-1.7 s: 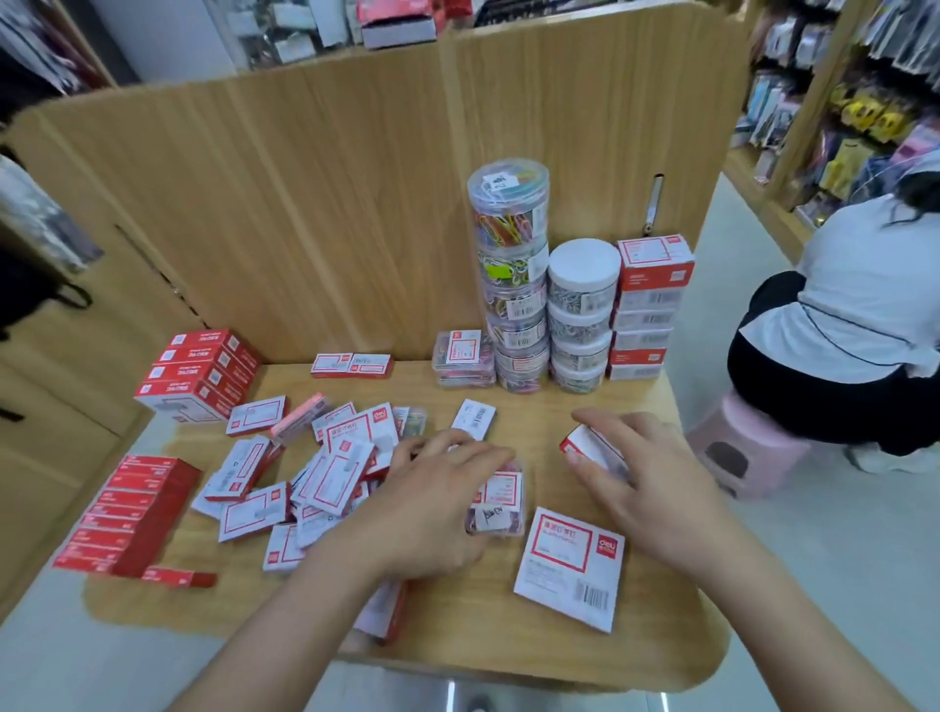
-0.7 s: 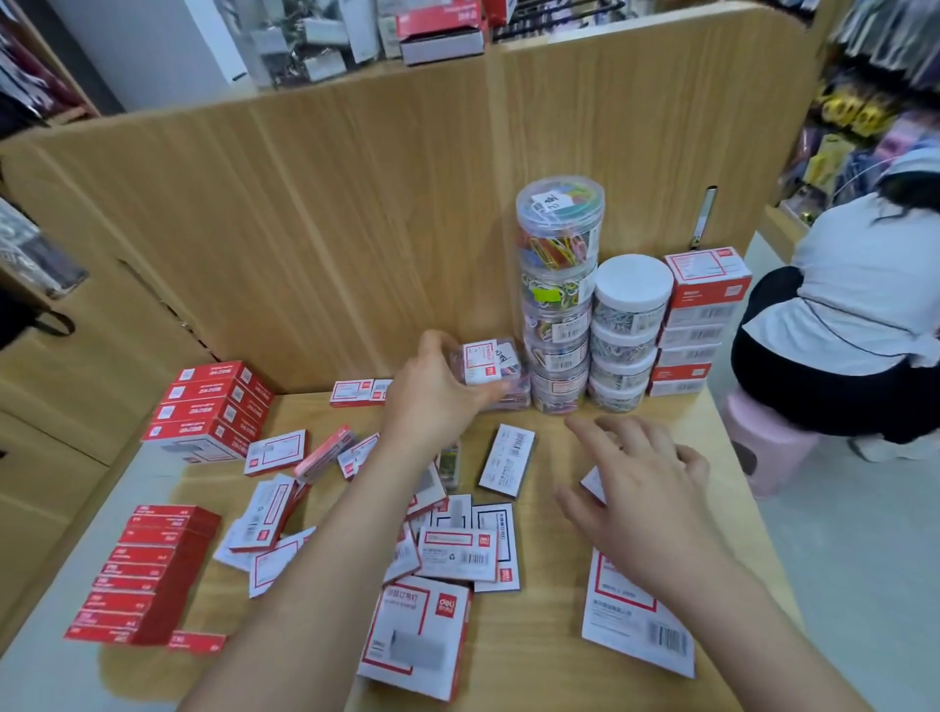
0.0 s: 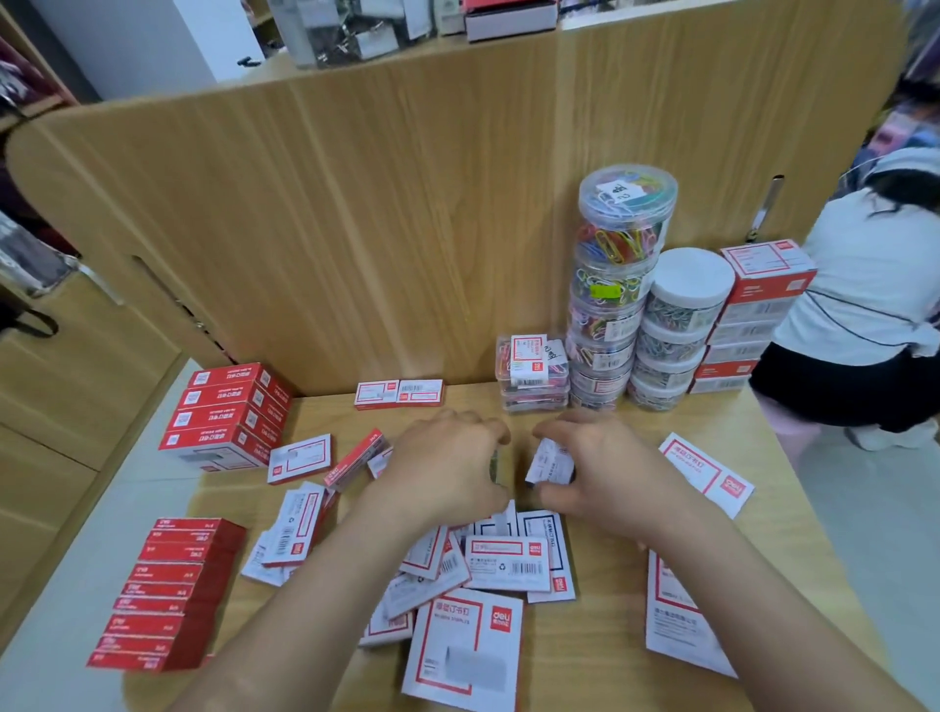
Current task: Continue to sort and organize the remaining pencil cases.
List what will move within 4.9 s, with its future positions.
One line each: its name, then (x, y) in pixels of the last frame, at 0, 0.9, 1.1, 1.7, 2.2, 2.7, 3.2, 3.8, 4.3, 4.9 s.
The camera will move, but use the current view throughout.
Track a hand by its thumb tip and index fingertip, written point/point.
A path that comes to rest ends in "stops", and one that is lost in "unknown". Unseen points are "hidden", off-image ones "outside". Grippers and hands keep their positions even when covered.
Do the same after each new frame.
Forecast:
clear plastic box of clips: (507, 453) (542, 424) (580, 455) (517, 377) (526, 339) (533, 340) (525, 339) stops
black and white staple box: (549, 462) (622, 510) (616, 514) (579, 453) (586, 425) (582, 413) (537, 436) (470, 475) (462, 479) (331, 497)
black and white staple box: (546, 555) (546, 555) (546, 555) (546, 555) (546, 555) (546, 555) (546, 555) (580, 485) (544, 460) (394, 484)
left hand: (508, 480)/(512, 429) (566, 435)/(559, 353) (607, 482)/(597, 370) (512, 391)/(499, 363) (522, 337)/(487, 332) (538, 374)/(508, 322) (524, 426)/(518, 388) (460, 465)/(463, 424) (444, 475)/(435, 430) (330, 471)/(351, 463)
right hand: (534, 487)/(528, 433) (626, 503)/(605, 474) (579, 448)/(561, 493) (568, 402)/(544, 417) (550, 439)/(573, 390) (555, 438)/(562, 376) (541, 527)/(558, 414) (562, 526)/(559, 458) (561, 426)/(499, 416) (351, 513)/(405, 410)

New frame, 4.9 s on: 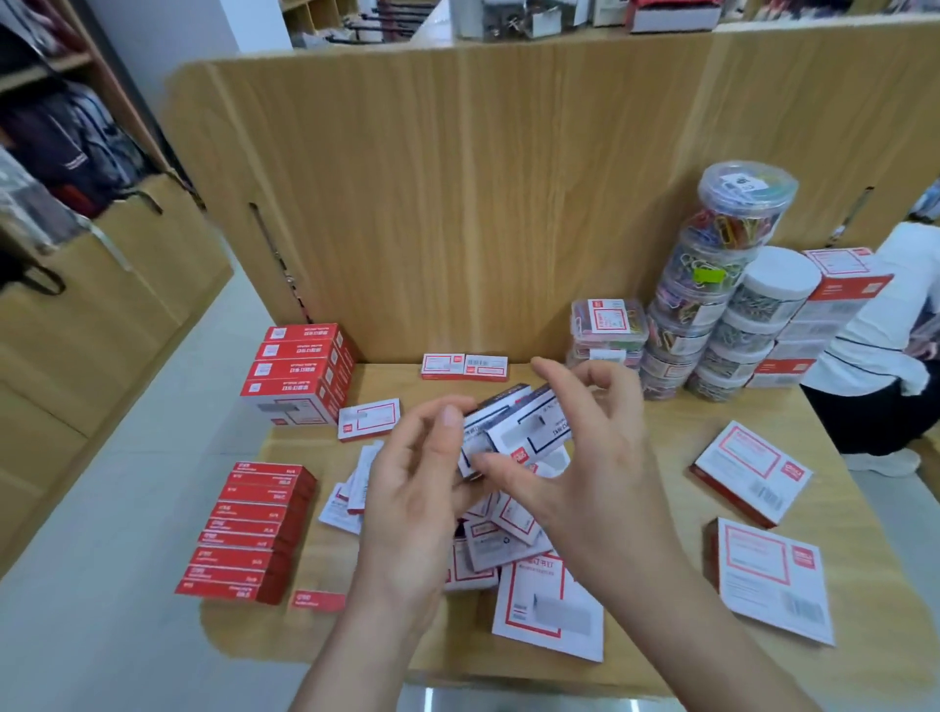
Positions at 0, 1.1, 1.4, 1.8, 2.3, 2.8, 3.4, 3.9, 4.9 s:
black and white staple box: (485, 429) (606, 514) (666, 537) (643, 586) hidden hidden (610, 571) stops
black and white staple box: (532, 426) (604, 487) (664, 512) (645, 563) stops
large red and white staple box: (549, 606) (549, 606) (549, 606) (573, 602) (568, 649) (587, 560) (587, 476) (386, 415) (188, 404)
left hand: (478, 407)/(486, 405) (587, 527)/(575, 464) (610, 553)/(595, 463) outside/(547, 552) (569, 703)/(553, 591) (515, 625)/(487, 513) (493, 498)/(490, 460) (360, 438)/(349, 388) (195, 423)/(198, 389)
right hand: (480, 454)/(531, 364) (592, 550)/(567, 433) (664, 559)/(635, 492) (639, 606)/(622, 538) (623, 710)/(600, 581) (593, 578)/(594, 544) (606, 454)/(573, 435) (411, 436)/(408, 364) (267, 371)/(275, 391)

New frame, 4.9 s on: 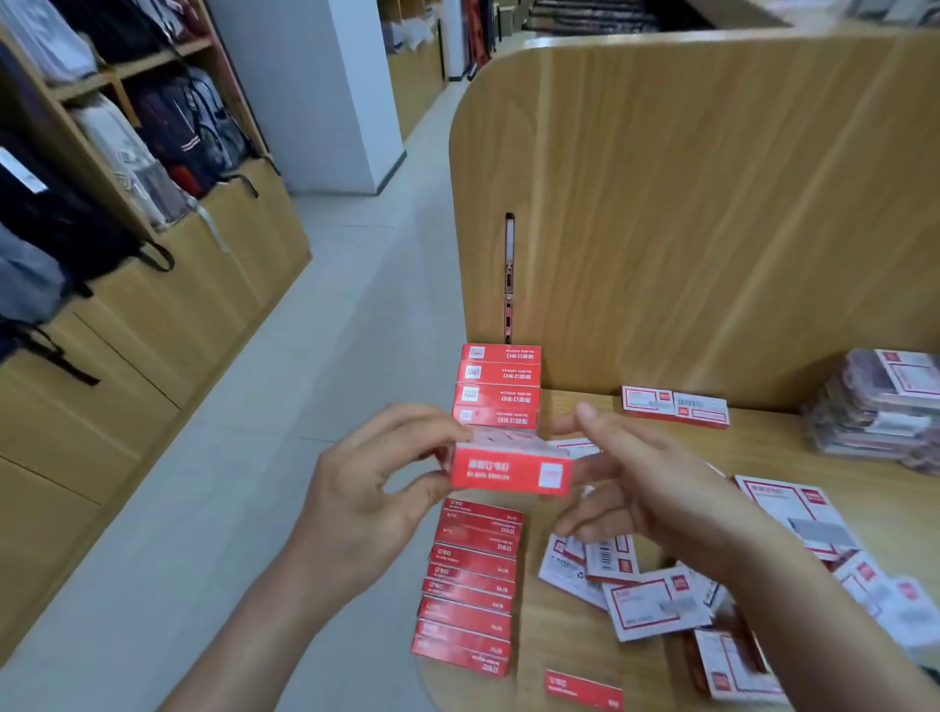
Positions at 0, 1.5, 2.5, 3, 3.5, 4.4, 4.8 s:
large red and white staple box: (510, 462) (489, 450) (492, 448) (534, 450) stops
small red and white staple box: (573, 448) (564, 458) (597, 454) (571, 458) (702, 418) (703, 446) (700, 459)
pair of small red and white staple boxes: (611, 556) (611, 556) (611, 556) (611, 556) (617, 525) (628, 465) (648, 459)
left hand: (471, 472)/(475, 431) (480, 458)/(479, 405) (471, 348)/(501, 371) (502, 370)/(545, 347) (643, 535)/(617, 475) (657, 500)/(649, 466) (654, 472)/(675, 410)
right hand: (569, 422)/(534, 434) (584, 471)/(574, 436) (525, 360)/(510, 363) (574, 475)/(581, 439) (703, 420)/(698, 396) (702, 437)/(689, 424) (690, 418)/(665, 429)

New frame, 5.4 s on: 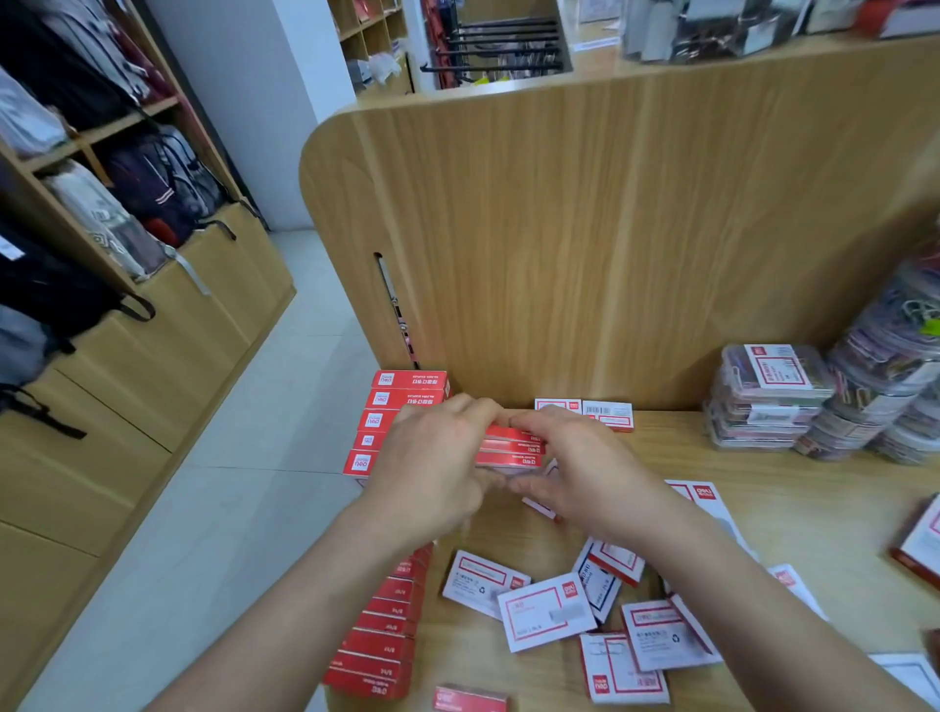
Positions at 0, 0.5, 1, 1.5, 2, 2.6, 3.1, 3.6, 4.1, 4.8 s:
small red and white staple box: (511, 436) (477, 405) (477, 393) hidden hidden (482, 388) stops
pair of small red and white staple boxes: (510, 454) (478, 420) (476, 407) (501, 410) (502, 410) (480, 404) stops
small red and white staple box: (540, 508) (540, 508) (540, 508) (540, 508) (540, 508) (540, 508) (540, 508) (551, 495) (534, 489) (531, 502)
mini red and white staple box: (608, 414) (608, 414) (608, 414) (608, 414) (600, 416) (646, 422) (651, 447) (625, 445) (575, 441) (551, 457)
mini red and white staple box: (558, 407) (558, 407) (558, 407) (558, 407) (558, 407) (564, 438) (570, 469) (562, 467) stops
left hand: (513, 464)/(512, 406) (414, 425)/(393, 373) (440, 398)/(456, 378) (470, 393)/(478, 399) (463, 407)/(475, 396) (551, 417)/(566, 414) (590, 484)/(589, 434) (565, 514)/(553, 460) (523, 510)/(553, 440) (511, 521)/(546, 472)
right hand: (505, 481)/(496, 422) (512, 428)/(503, 409) (505, 413)/(505, 388) (509, 409)/(516, 390) (608, 416)/(601, 399) (626, 431)/(621, 389) (638, 449)/(629, 420) (623, 449)/(613, 421) (584, 442)/(576, 426) (559, 472)/(554, 462)

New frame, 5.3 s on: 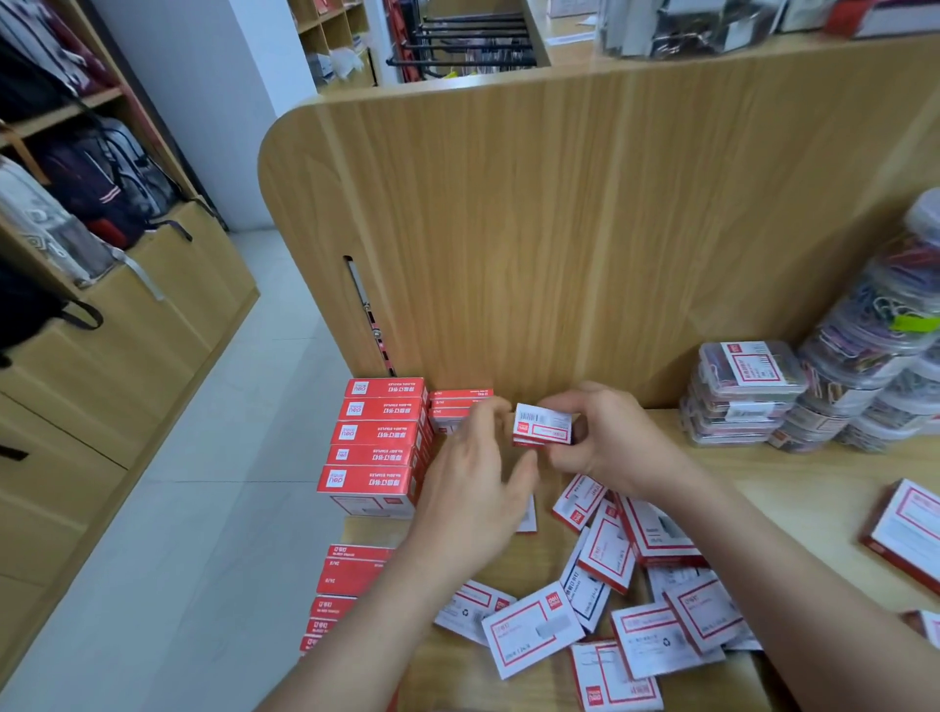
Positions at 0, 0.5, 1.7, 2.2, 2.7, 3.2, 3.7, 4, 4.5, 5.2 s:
row of red staple boxes: (342, 605) (342, 605) (342, 605) (342, 605) (342, 605) (322, 660) (318, 650) (336, 651) (472, 501) (485, 495)
small red and white staple box: (524, 514) (524, 514) (520, 509) (474, 448) (456, 427) stops
mini red and white staple box: (542, 423) (542, 415) (519, 397) stops
mini red and white staple box: (542, 439) (542, 428) (519, 413) stops
left hand: (538, 450)/(518, 406) (524, 432)/(527, 395) (480, 506)/(484, 486) (414, 417)/(408, 381) (393, 429)/(365, 386) outside/(315, 536) outside/(311, 565) outside/(309, 572) (450, 562)/(455, 511) (455, 548)/(464, 487)
right hand: (550, 451)/(534, 437) (543, 432)/(544, 413) (519, 516)/(519, 483) (492, 446)/(494, 437) (477, 424)/(491, 411) outside/(313, 555) outside/(305, 569) outside/(314, 568) (474, 574)/(452, 444) (503, 463)/(502, 435)

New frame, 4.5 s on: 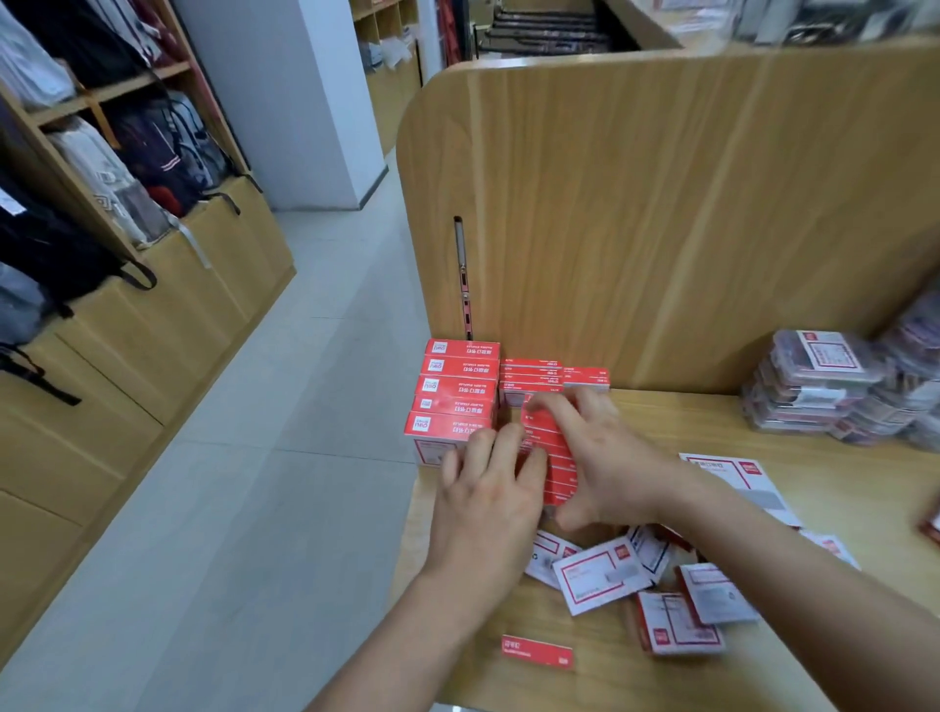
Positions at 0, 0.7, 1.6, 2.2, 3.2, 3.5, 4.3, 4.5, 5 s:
large red and white staple box: (739, 486) (739, 486) (739, 486) (739, 486) (725, 490) (722, 487) (830, 471) (825, 478) (866, 477)
row of red staple boxes: (548, 455) (557, 453) (533, 427) (535, 432) (524, 442) stops
small red and white staple box: (784, 566) (784, 566) (784, 566) (784, 566) (784, 566) (784, 566) (801, 567) (788, 557) (685, 471)
small red and white staple box: (837, 567) (837, 567) (837, 567) (837, 567) (837, 567) (837, 567) (837, 567) (837, 567) (804, 564)
left hand: (522, 510)/(530, 463) (525, 499)/(536, 444) (518, 485)/(523, 445) (519, 489)/(532, 438) (725, 513)/(693, 458) (694, 507)/(684, 446) (812, 607)/(814, 511) (790, 586)/(793, 521) (684, 505)/(678, 463)
right hand: (550, 518)/(529, 403) (577, 424)/(578, 398) (542, 425)/(529, 395) (540, 498)/(542, 446) (726, 478)/(741, 434) (714, 489)/(722, 462) (817, 499)/(841, 458) (814, 511)/(836, 454) (805, 578)/(768, 506)

